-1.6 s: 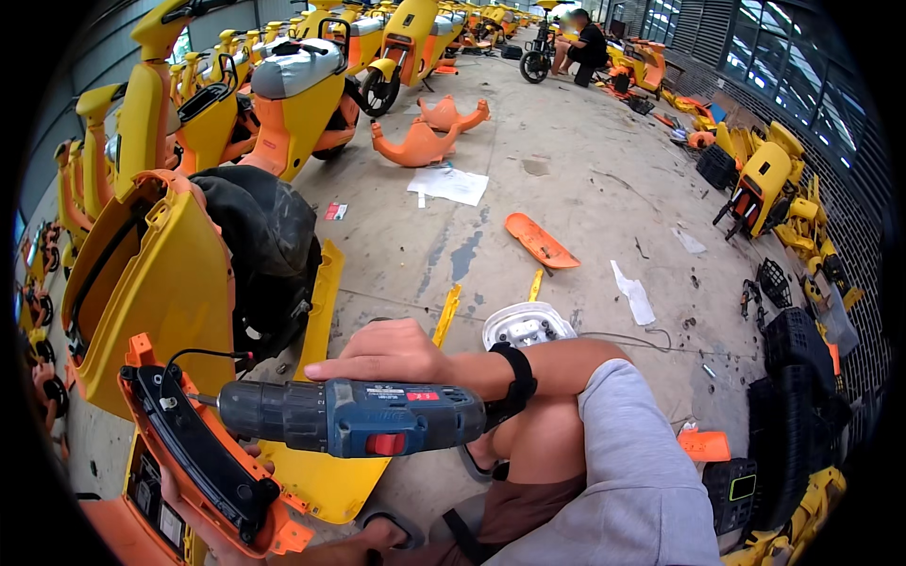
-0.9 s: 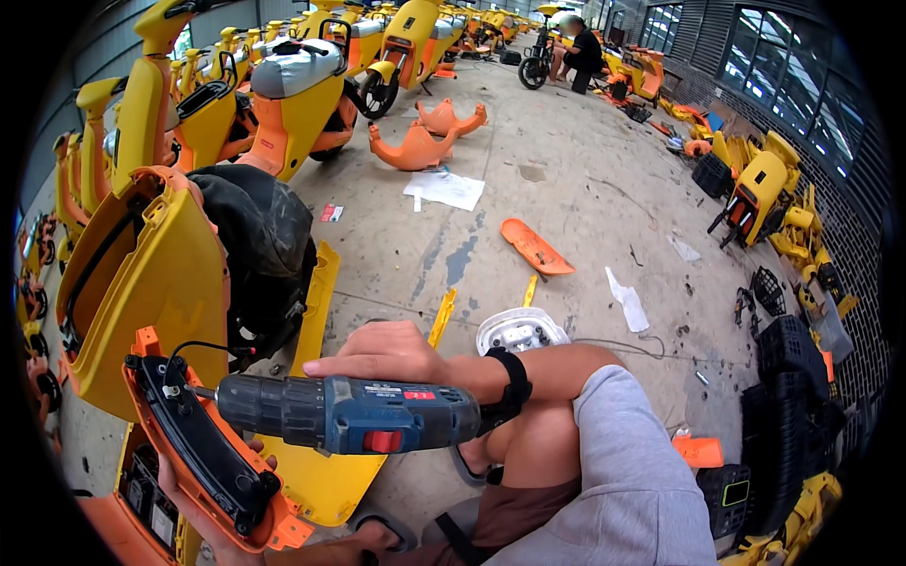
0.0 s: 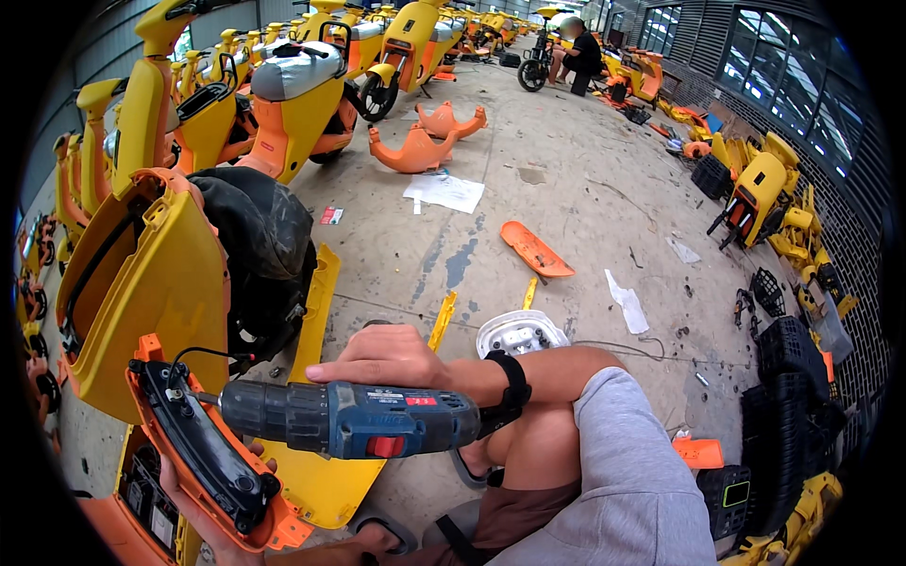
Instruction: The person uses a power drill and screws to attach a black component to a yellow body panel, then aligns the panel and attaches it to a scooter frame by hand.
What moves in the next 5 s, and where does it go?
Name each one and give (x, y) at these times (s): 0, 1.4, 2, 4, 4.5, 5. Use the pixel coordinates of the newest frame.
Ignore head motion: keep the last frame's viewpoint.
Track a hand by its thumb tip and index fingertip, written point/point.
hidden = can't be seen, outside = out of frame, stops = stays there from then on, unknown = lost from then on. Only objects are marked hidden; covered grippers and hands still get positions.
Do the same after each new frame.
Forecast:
blue and black cordless drill: (354, 419) (353, 420) (371, 252) (538, 393) (533, 384) hidden
orange panel with black light unit and cable: (208, 450) (207, 448) (211, 445) (226, 451) (238, 455) (249, 444)
left hand: (157, 446)/(196, 416) (160, 448)/(208, 426) (167, 449)/(210, 418) (182, 444)/(229, 431) (185, 449)/(239, 434) (207, 446)/(266, 430)
right hand: (350, 407)/(314, 364) (349, 406)/(314, 363) (378, 236)/(366, 194) (550, 405)/(548, 381) (546, 377)/(531, 353) (430, 268)/(392, 268)

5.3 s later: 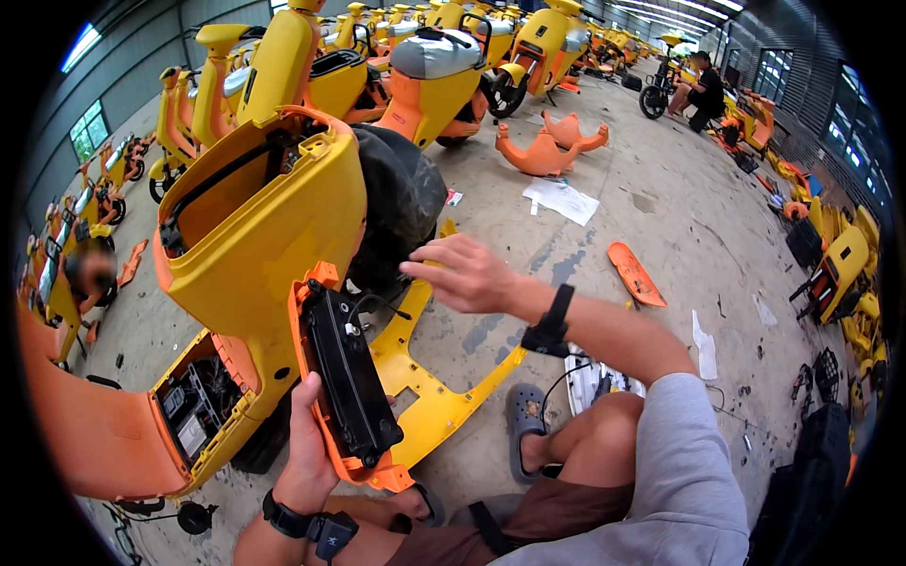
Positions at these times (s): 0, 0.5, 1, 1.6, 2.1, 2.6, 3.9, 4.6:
orange panel with black light unit and cable: (347, 378) (366, 380) (363, 382) (364, 381) (368, 379) (373, 367) (376, 377) (378, 381)
left hand: (304, 371)/(366, 370) (327, 375)/(373, 380) (334, 378)/(354, 368) (343, 384)/(349, 364) (352, 383)/(353, 358) (378, 384)/(356, 350) (399, 417)/(344, 353) (404, 421)/(343, 352)
right hand: (438, 281)/(410, 266) (404, 331)/(394, 313) (394, 357)/(397, 334) (395, 356)/(399, 339) (402, 349)/(408, 337) (406, 344)/(407, 324) (419, 369)/(421, 342) (418, 367)/(420, 353)

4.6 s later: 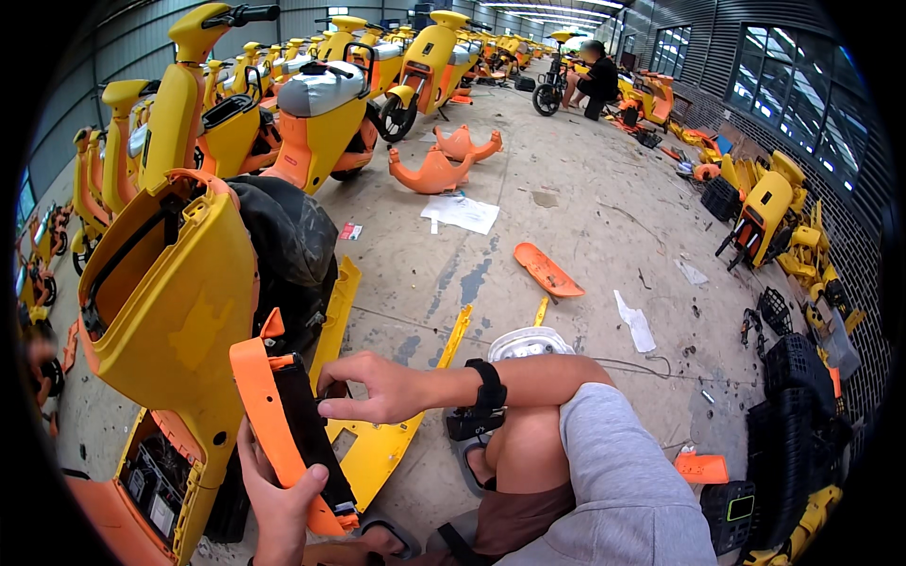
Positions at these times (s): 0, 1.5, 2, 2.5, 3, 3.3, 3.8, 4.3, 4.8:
left hand: (322, 467)/(258, 409) (317, 468)/(268, 412) (324, 471)/(265, 412) (322, 471)/(275, 412) (252, 443)/(297, 419) (246, 437)/(291, 414) (248, 439)/(294, 417) (255, 445)/(302, 421) (259, 470)/(313, 423)
right hand: (325, 412)/(328, 397) (329, 424)/(332, 398) (334, 435)/(335, 403) (345, 437)/(344, 397) (341, 359)/(334, 372) (342, 370)/(334, 370) (343, 374)/(334, 366) (348, 352)/(332, 333) (352, 344)/(333, 313)

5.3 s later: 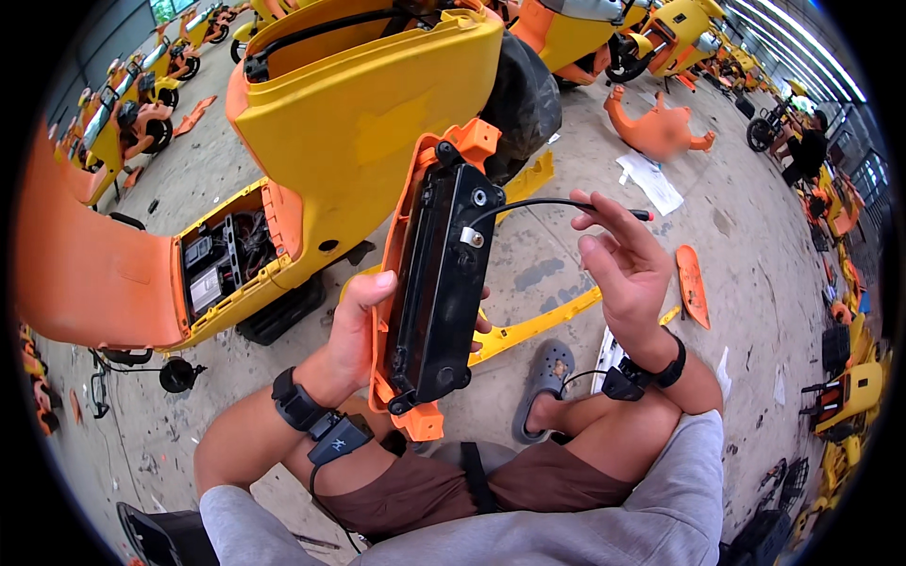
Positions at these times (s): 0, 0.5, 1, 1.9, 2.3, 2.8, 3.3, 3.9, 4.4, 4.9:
orange panel with black light unit and cable: (436, 280) (435, 272) (433, 270) (447, 289) (462, 304) (470, 299) (445, 282) (441, 279) (444, 283) (449, 279)
left hand: (391, 265)/(470, 258) (386, 254)/(467, 255) (377, 244)/(463, 256) (412, 292)/(472, 278) (422, 305)/(487, 294) (427, 272)/(501, 285) (375, 236)/(477, 257) (391, 246)/(455, 253) (398, 266)/(459, 262) (401, 253)/(461, 275)
right hand: (582, 248)/(588, 193) (546, 293)/(534, 249) (528, 302)/(518, 280) (555, 240)/(566, 178) (569, 241)/(581, 178) (566, 244)/(567, 205) (543, 260)/(540, 253) (501, 280)/(510, 279) (500, 264)/(502, 286) (576, 212)/(552, 242)

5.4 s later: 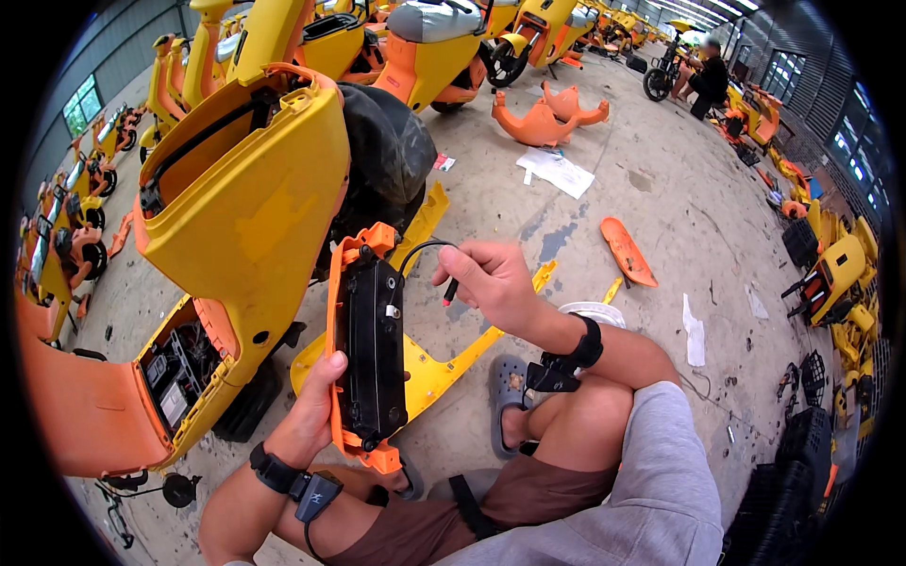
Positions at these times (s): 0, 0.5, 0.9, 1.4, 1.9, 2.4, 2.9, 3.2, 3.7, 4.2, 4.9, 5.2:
left hand: (337, 344)/(383, 338) (357, 375)/(367, 336) (351, 380)/(363, 342) (335, 370)/(377, 344) (326, 362)/(384, 340) (317, 355)/(381, 333) (323, 353)/(390, 339) (318, 350)/(389, 340) (319, 349)/(383, 333) (313, 347)/(381, 333) (322, 345)/(384, 336) (332, 351)/(385, 340)
right hand: (446, 250)/(436, 281) (425, 266)/(415, 247) (405, 279)/(392, 274) (415, 268)/(398, 261) (401, 281)/(387, 280) (397, 294)/(380, 295) (400, 302)/(387, 307) (401, 305)/(390, 312) (407, 302)/(397, 263) (418, 287)/(410, 238) (416, 295)/(411, 276) (406, 312)/(405, 298)

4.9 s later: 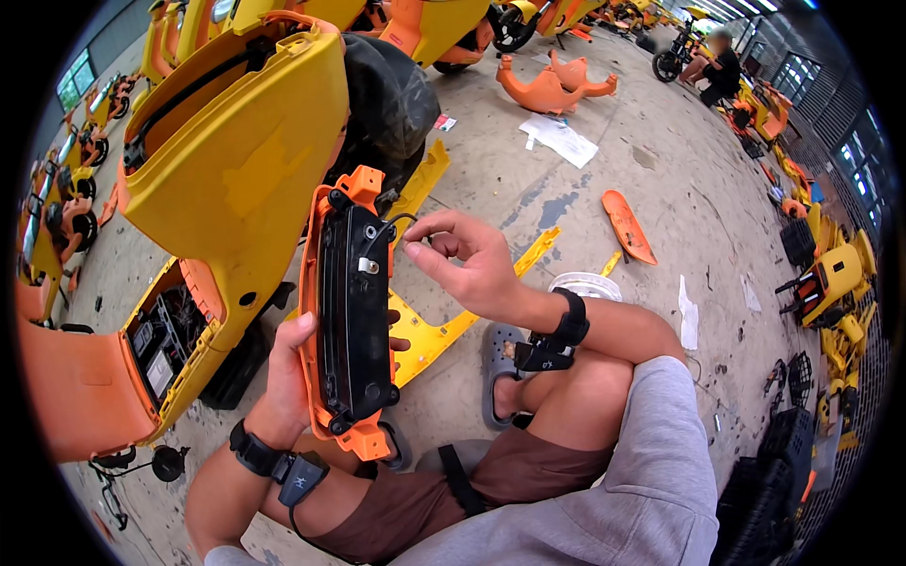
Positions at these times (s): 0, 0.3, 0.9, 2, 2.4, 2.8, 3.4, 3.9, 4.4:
orange panel with black light unit and cable: (350, 311) (354, 314) (357, 316) (359, 317) (362, 316) (366, 315) (353, 275) (342, 280) (343, 281)
left hand: (309, 307)/(377, 297) (321, 314)/(379, 302) (326, 314)/(377, 312) (327, 311)/(373, 307) (328, 305)/(374, 304) (330, 306)/(382, 310) (289, 246)/(389, 240) (276, 250)/(372, 240) (289, 269)/(363, 259)
right hand: (414, 253)/(409, 232) (402, 272)/(402, 256) (395, 275)/(396, 262) (394, 273)/(399, 257) (394, 269)/(402, 251) (405, 266)/(408, 250) (435, 246)/(424, 222) (427, 265)/(420, 242) (416, 269)/(405, 245)

